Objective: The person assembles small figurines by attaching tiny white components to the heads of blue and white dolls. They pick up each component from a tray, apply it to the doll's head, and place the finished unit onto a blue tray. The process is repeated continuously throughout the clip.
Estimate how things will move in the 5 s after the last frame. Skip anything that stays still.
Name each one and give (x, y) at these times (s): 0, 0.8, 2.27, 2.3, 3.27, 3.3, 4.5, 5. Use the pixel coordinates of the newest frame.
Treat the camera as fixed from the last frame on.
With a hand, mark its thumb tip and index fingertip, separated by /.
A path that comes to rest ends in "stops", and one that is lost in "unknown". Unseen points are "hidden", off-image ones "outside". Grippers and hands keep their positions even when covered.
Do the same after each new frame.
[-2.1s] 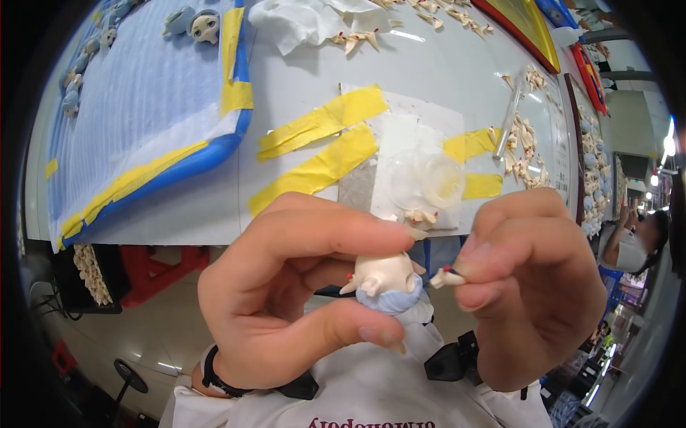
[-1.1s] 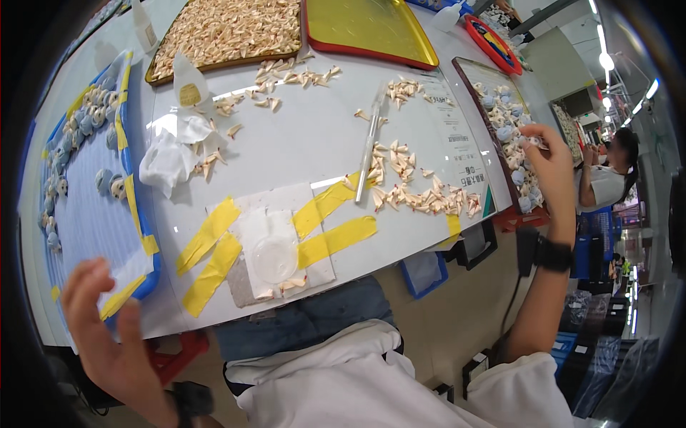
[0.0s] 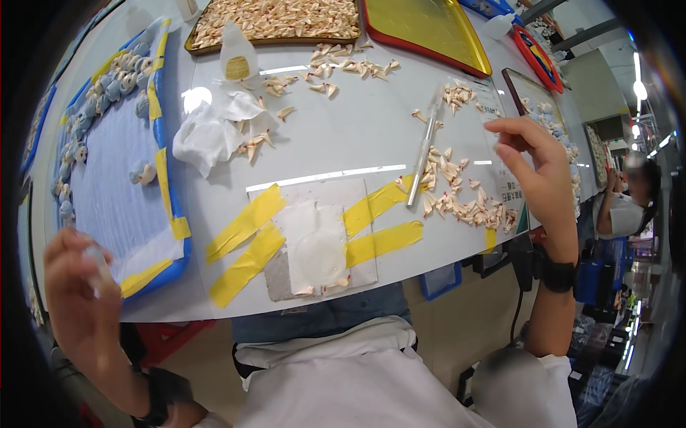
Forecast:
blue-haired doll head: (94, 267) (251, 337) (288, 355) (287, 357) (250, 342) (248, 339) (238, 340) (243, 334)
tiny pointed doll ear: hidden (355, 257) (331, 368) (331, 368) (283, 344) (280, 341) (259, 342) (270, 335)
tiny pointed doll ear: hidden hidden hidden hidden (349, 91) (349, 91) (517, 207) (356, 253)
left hand: (111, 281)/(89, 264) (290, 373)/(260, 307) (320, 372)/(304, 326) (319, 374)/(302, 329) (295, 356)/(262, 317) (293, 354)/(260, 315) (285, 365)/(253, 314) (292, 366)/(271, 351)
right hand: (502, 150)/(500, 137) (378, 255)/(370, 242) (333, 372)/(349, 356) (336, 370)/(350, 354) (363, 92)/(355, 77) (361, 91)/(352, 78) (515, 213)/(525, 198) (377, 257)/(375, 249)

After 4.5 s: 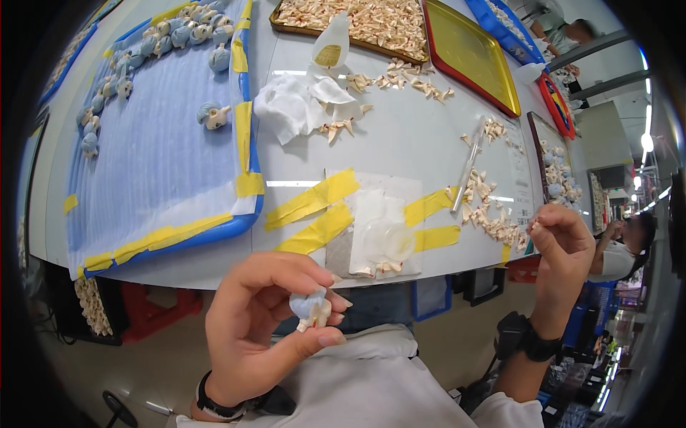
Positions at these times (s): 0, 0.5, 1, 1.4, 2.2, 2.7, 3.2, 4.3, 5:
blue-haired doll head: (310, 307) (311, 306) (340, 323) (372, 320) (369, 331) (577, 207) hidden hidden hidden
blue-haired doll head: hidden hidden hidden hidden hidden hidden hidden (143, 306) (326, 306)
tiny pointed doll ear: (535, 226) (416, 241) (408, 249) (439, 300) (387, 332) hidden hidden hidden hidden
tiny pointed doll ear: hidden hidden hidden hidden hidden hidden hidden (540, 213) (410, 241)
left hand: (339, 342)/(324, 283) (339, 346)/(333, 324) (351, 349)/(347, 300) (386, 355)/(356, 285) (387, 363)/(361, 303) (214, 274)/(186, 230) (159, 78)/(178, 50) (169, 350)/(122, 279) (350, 334)/(330, 283)
right hand: (533, 230)/(542, 218) (430, 248)/(437, 237) (432, 253)/(436, 246) (436, 311)/(459, 292) (387, 349)/(412, 329) (574, 209)/(573, 197) (558, 184)/(559, 168) (542, 217)/(546, 210) (429, 236)/(433, 223)

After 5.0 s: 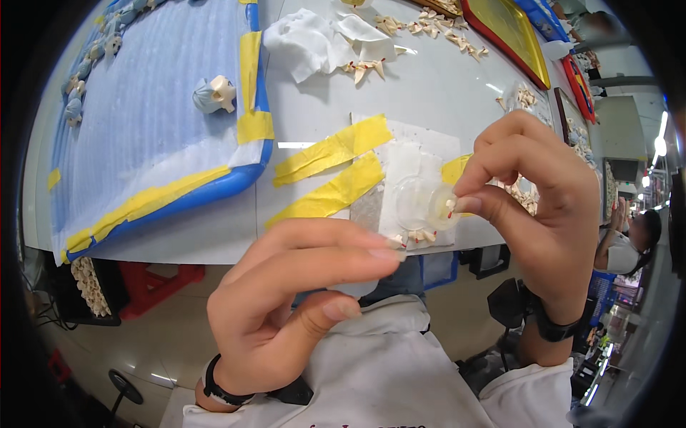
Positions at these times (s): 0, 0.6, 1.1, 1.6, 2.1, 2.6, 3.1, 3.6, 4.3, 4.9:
blue-haired doll head: (354, 287) (390, 311) (372, 301) (354, 291) (338, 283) (353, 303) (380, 300) (390, 303) (398, 311) (588, 173)
tiny pointed doll ear: (451, 207) (446, 338) (406, 325) (368, 310) (348, 299) (332, 310) (348, 291) hidden hidden hidden
tiny pointed doll ear: hidden hidden hidden hidden hidden (489, 202) (455, 205) (416, 306) (423, 309) hidden
left hand: (382, 322)/(359, 256) (407, 355)/(391, 278) (392, 324)/(401, 308) (380, 324)/(349, 252) (362, 319)/(334, 250) (384, 344)/(350, 286) (423, 362)/(376, 254) (407, 378)/(358, 265) (431, 349)/(369, 286) (86, 129)/(96, 80)
right hand: (473, 203)/(482, 187) (441, 333)/(483, 307) (438, 313)/(447, 334) (452, 59)/(451, 35) (576, 167)/(578, 154) (487, 214)/(509, 198) (478, 210)/(487, 202) (434, 292)/(454, 294) (430, 351)/(439, 290) (589, 179)/(591, 166)

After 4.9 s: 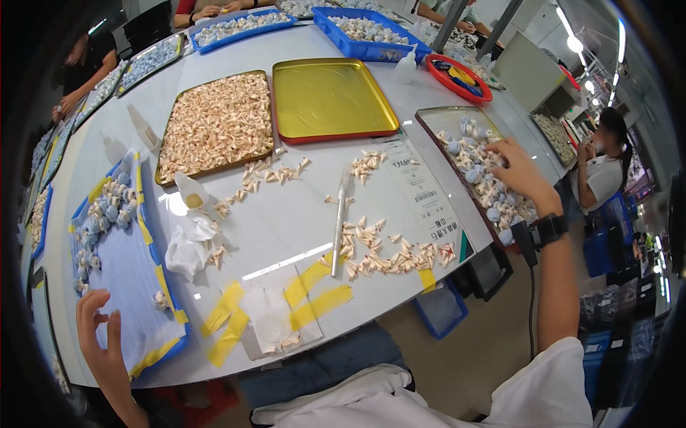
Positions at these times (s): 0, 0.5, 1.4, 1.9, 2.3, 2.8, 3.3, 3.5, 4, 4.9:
blue-haired doll head: (161, 301) (161, 301) (225, 392) (241, 383) (241, 376) (258, 382) (274, 392) (272, 388) (219, 374) (227, 385)
tiny pointed doll ear: hidden hidden (431, 268) (367, 292) (291, 325) (297, 376) (284, 392) (277, 386) (233, 377) (240, 387)
left hand: (110, 322)/(103, 297) (156, 333)/(158, 294) (243, 410)/(234, 386) (260, 406)/(242, 371) (265, 400)/(245, 368) (276, 399)/(253, 367) (286, 406)/(265, 380) (287, 397)/(260, 376) (262, 394)/(213, 361) (258, 404)/(225, 371)
right hand: (498, 166)/(493, 152) (392, 164)/(388, 151) (443, 268)/(434, 263) (373, 290)/(372, 279) (305, 316)/(290, 310) (298, 372)/(293, 367) (294, 377)/(284, 383) (294, 373)/(285, 380) (247, 237)/(236, 235) (337, 206)/(329, 198)

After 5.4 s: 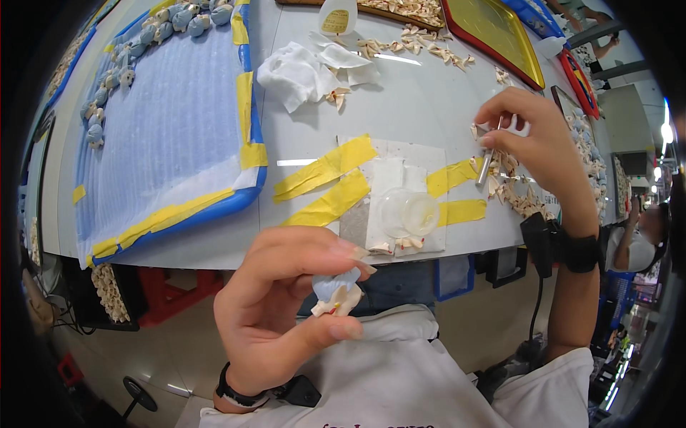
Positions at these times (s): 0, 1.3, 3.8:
tiny pointed doll ear: (476, 132) (474, 195) hidden
left hand: (374, 351)/(331, 249) (370, 355)/(322, 293) (144, 72)/(122, 77)
right hand: (492, 139)/(490, 124) (484, 207)/(504, 191) (520, 123)/(526, 118)

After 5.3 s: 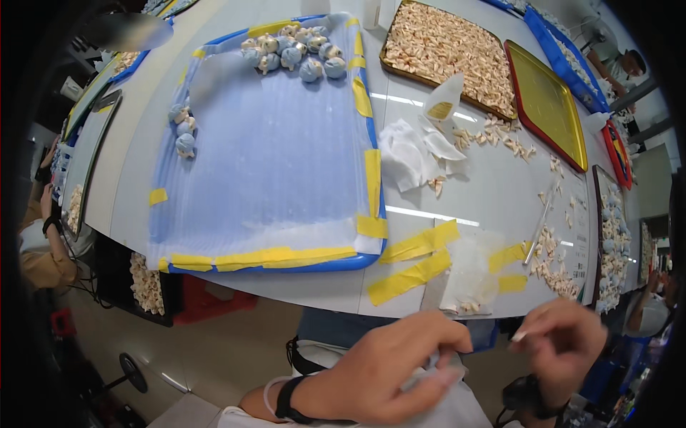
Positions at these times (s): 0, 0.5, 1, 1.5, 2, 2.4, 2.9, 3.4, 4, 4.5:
blue-haired doll head: hidden hidden (416, 361) (435, 338) (444, 359) (437, 363) (402, 340) (403, 326) (427, 342) (441, 340)
tiny pointed doll ear: (519, 336) (467, 384) (492, 291) (497, 329) (454, 367) (437, 357) (417, 344) (404, 336) (412, 337) hidden
tiny pointed doll ear: hidden hidden hidden hidden hidden hidden (472, 136) (482, 190) (487, 283) (466, 349)
left hand: (453, 372)/(456, 354) (442, 385)/(456, 373) (439, 369)/(438, 339) (442, 369)/(437, 327) (433, 367)/(453, 338) (435, 359)/(445, 336) (420, 356)/(403, 319) (419, 357)/(408, 314) (439, 381)/(427, 328) (455, 366)/(432, 310)
right hand: (523, 338)/(533, 328) (460, 388)/(476, 372) (504, 291)/(513, 276) (488, 332)/(507, 322) (455, 364)/(474, 361) (457, 350)/(474, 348) (484, 142)/(486, 132) (572, 257)/(573, 244) (504, 288)/(505, 285) (462, 357)/(480, 349)

